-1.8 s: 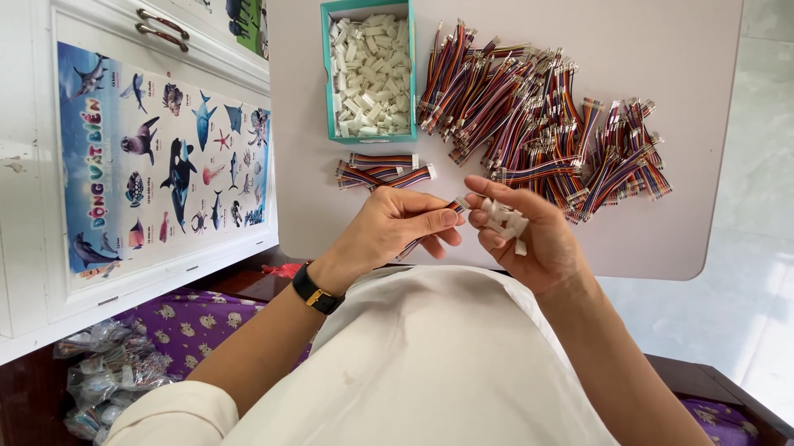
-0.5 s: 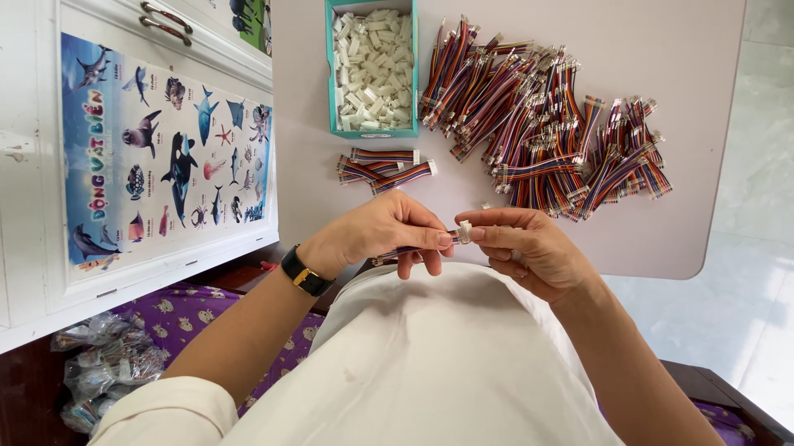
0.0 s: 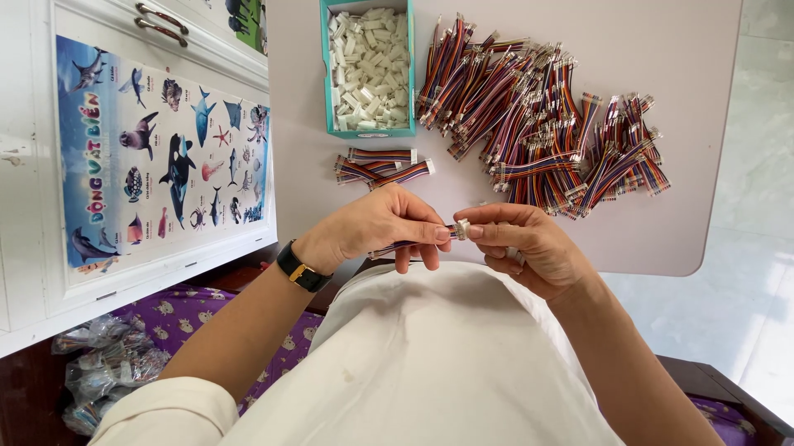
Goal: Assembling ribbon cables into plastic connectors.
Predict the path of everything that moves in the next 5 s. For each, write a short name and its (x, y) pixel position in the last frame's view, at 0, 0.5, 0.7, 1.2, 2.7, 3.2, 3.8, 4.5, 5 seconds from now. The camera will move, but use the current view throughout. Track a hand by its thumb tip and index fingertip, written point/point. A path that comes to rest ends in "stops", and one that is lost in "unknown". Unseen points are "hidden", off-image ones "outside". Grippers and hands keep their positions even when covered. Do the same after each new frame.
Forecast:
multicolored ribbon cable: (413, 242) (420, 231) (420, 228) (419, 226) (374, 167) stops
multicolored ribbon cable: (536, 165) (536, 165) (536, 165) (536, 165) (516, 181) (481, 174) (456, 199) (446, 234) (437, 214)
handful of white plastic connectors: (512, 254) (507, 224) (501, 224) (497, 226) (517, 231) hidden hidden (520, 229) hidden
white plastic connector: (462, 229) (464, 222) (460, 220) (459, 220) (405, 154) stops
left hand: (444, 240)/(449, 248) (453, 232)/(450, 241) (451, 231)/(450, 238) (445, 228)/(442, 245) (476, 178)/(479, 169) (471, 219)/(471, 181) (463, 199)/(476, 191) (470, 216)/(480, 222) (462, 202)/(469, 203)
right hand: (475, 234)/(464, 214) (468, 229)/(468, 212) (462, 229)/(464, 215) (456, 228)/(458, 215) (513, 208)/(505, 196) (472, 214)/(465, 208) (452, 235)/(450, 241) (489, 189)/(473, 190) (470, 183)/(467, 185)

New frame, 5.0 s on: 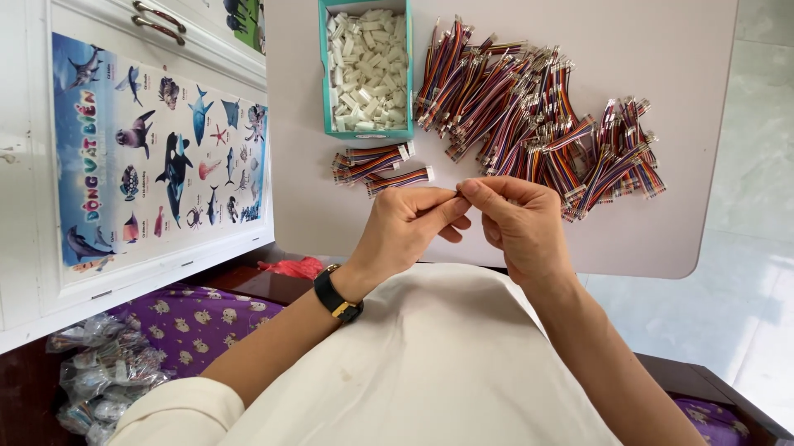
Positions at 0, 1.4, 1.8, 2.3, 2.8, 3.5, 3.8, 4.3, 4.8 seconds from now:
multicolored ribbon cable: (440, 217) (421, 239) (422, 237) (427, 229) (427, 223) (427, 223) (426, 229) (432, 231) (435, 230)
handful of white plastic connectors: hidden (521, 250) (520, 252) (517, 236) (515, 221) (503, 220) (506, 219) (518, 243) (518, 247)
left hand: (466, 205)/(473, 206) (454, 240)/(459, 248) (453, 238)/(452, 246) (453, 234)/(459, 237) (457, 235)/(459, 241) (455, 232)/(452, 236) (452, 219)/(460, 233) (457, 212)/(469, 221) (454, 217)/(454, 227)
right hand: (474, 187)/(470, 188) (486, 228)/(472, 215) (485, 235)/(473, 219) (481, 240)/(477, 223) (476, 222)/(476, 209) (469, 219)/(470, 208) (470, 218)/(472, 207) (477, 220)/(474, 207) (479, 222)/(472, 211)

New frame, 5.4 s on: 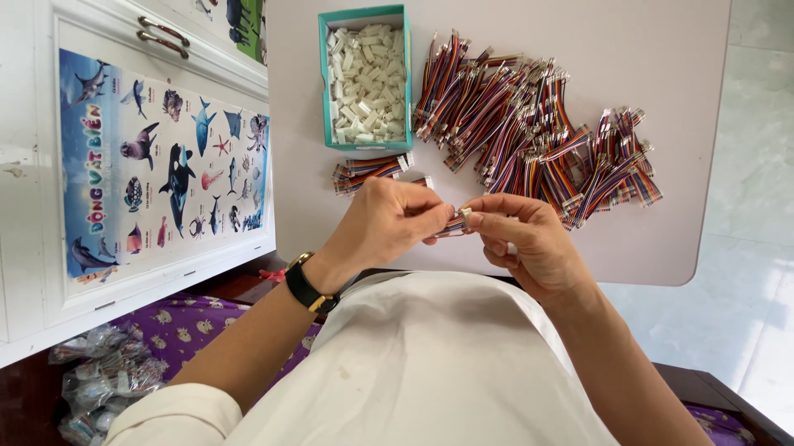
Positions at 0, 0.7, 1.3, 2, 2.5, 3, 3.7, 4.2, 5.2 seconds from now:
multicolored ribbon cable: (432, 229) (419, 227) (420, 223) (426, 214) (435, 201) (433, 204) (425, 207) (420, 206) (375, 169)
multicolored ribbon cable: (562, 147) (562, 147) (562, 147) (562, 147) (562, 147) (562, 147) (562, 147) (562, 147) (577, 118)
handful of white plastic connectors: (511, 248) (500, 226) (494, 224) (500, 225) (509, 246) hidden hidden hidden hidden
white plastic connector: (466, 218) (456, 221) (456, 220) (461, 221) (471, 205) (463, 208) (459, 209) (453, 209) hidden
left hand: (447, 210)/(449, 227) (445, 227)/(442, 243) (443, 225)/(440, 247) (438, 220)/(439, 216) (455, 216)/(457, 191) (444, 209)/(431, 217) (448, 215)/(441, 222) (449, 220)/(439, 219) (436, 184)/(436, 182)
right hand: (475, 223)/(467, 209) (460, 228)/(460, 216) (454, 224)/(454, 214) (460, 224)/(462, 211) (477, 206)/(471, 198) (469, 208)/(463, 202) (467, 212)/(462, 203) (463, 207)/(462, 209) (581, 129)/(578, 118)

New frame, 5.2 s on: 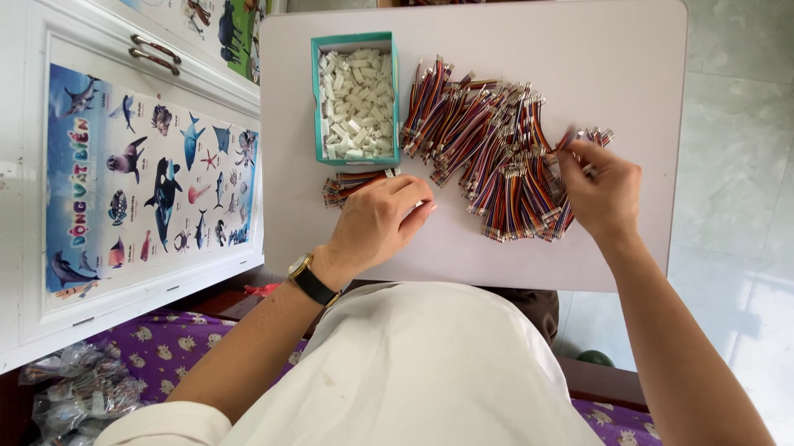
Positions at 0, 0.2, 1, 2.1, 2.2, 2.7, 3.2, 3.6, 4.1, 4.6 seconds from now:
multicolored ribbon cable: (561, 145) (542, 159) (478, 171) (447, 262) (441, 265) (432, 237) (427, 257) (411, 266) (397, 267) (374, 273)
handful of white plastic connectors: hidden hidden hidden hidden hidden (502, 251) (505, 266) (511, 260) (497, 261) (483, 258)
white plastic connector: hidden hidden hidden hidden hidden hidden (464, 238) (460, 251) (447, 255) (422, 260)
left hand: (427, 205)/(427, 203) (461, 213)/(460, 212) (490, 201)/(498, 191) (466, 238)/(477, 239) (465, 240)/(474, 243) (452, 218)/(460, 217) (451, 249)/(462, 250) (440, 264)/(447, 267) (431, 262)/(436, 269) (414, 273)/(425, 273)
right hand: (565, 155)/(562, 144) (552, 167)/(544, 162) (492, 215)/(481, 214) (472, 215)/(467, 210) (464, 222)/(463, 214) (502, 228)/(459, 199) (478, 238)/(470, 229) (477, 254)/(464, 234) (463, 260)/(457, 239) (450, 261)/(444, 240)

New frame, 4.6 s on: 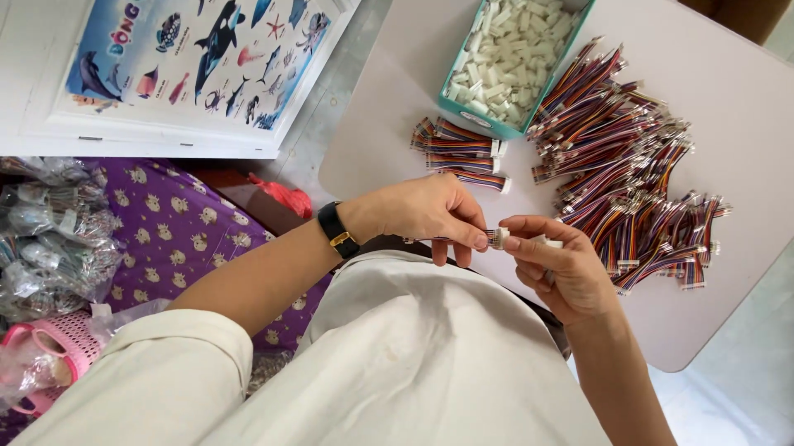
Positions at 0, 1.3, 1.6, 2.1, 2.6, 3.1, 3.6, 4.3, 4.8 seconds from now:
multicolored ribbon cable: (449, 235) (529, 241) (535, 244) (576, 239) (518, 138) stops
multicolored ribbon cable: hidden hidden hidden hidden hidden hidden hidden (614, 230) (640, 196)
handful of white plastic connectors: (547, 254) (561, 265) (567, 265) (592, 251) hidden hidden hidden hidden (657, 266)
white plastic connector: (501, 238) (556, 255) (569, 259) (608, 249) (549, 114) (545, 120) stops
left hand: (476, 247)/(485, 250) (512, 249)/(507, 262) (520, 250)/(510, 259) (549, 241)/(528, 252) (475, 172)/(483, 128) (464, 227)/(450, 159) (455, 243)/(443, 171) (603, 244)/(603, 229) (632, 205)/(627, 214)
right hand: (510, 246)/(509, 224) (517, 251)/(524, 240) (526, 253)/(530, 243) (554, 242)/(554, 232) (624, 278)/(590, 297) (629, 271)/(627, 307) (602, 312)/(586, 324) (596, 239)/(608, 242) (662, 215)/(628, 239)

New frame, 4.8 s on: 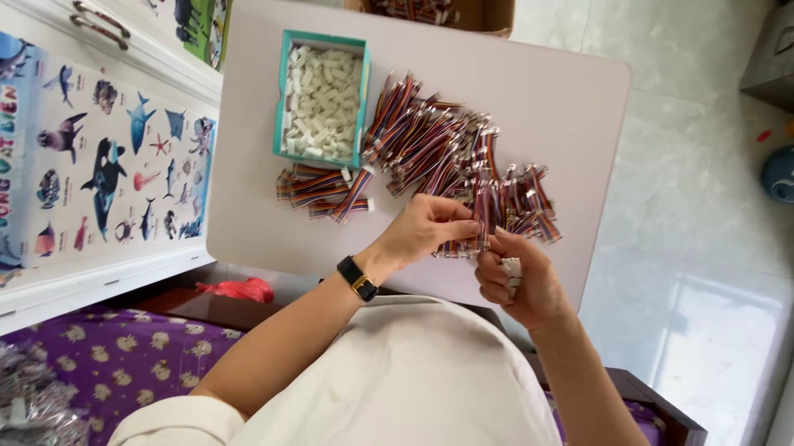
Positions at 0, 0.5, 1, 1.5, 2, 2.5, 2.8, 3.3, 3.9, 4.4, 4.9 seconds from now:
multicolored ribbon cable: (483, 217) (463, 232) (430, 243) (422, 285) (413, 274) (411, 281) (404, 278) (398, 277) (404, 286) (411, 282) (404, 288)
handful of white plastic connectors: (511, 271) hidden hidden hidden hidden hidden hidden hidden (458, 266) (456, 260) (461, 292)
white plastic connector: hidden hidden hidden hidden hidden hidden hidden hidden hidden (450, 241) (441, 275)
left hand: (476, 227)/(477, 235) (438, 265)/(441, 242) (433, 224)/(445, 226) (446, 275)/(447, 284) (440, 263)/(441, 267) (434, 265)/(439, 276) (425, 258)/(431, 263) (416, 258)/(426, 259) (424, 276)/(433, 279) (437, 278)/(448, 276) (434, 287)/(443, 290)
right hand: (505, 228)/(486, 254) (467, 261)/(461, 271) (434, 280)/(428, 293) (449, 244)/(436, 245) (450, 241)/(439, 247) (442, 245)/(430, 243) (435, 243)/(427, 242) (433, 251)/(422, 246) (455, 248)/(428, 235) (457, 240)/(442, 226) (442, 269)/(431, 265)

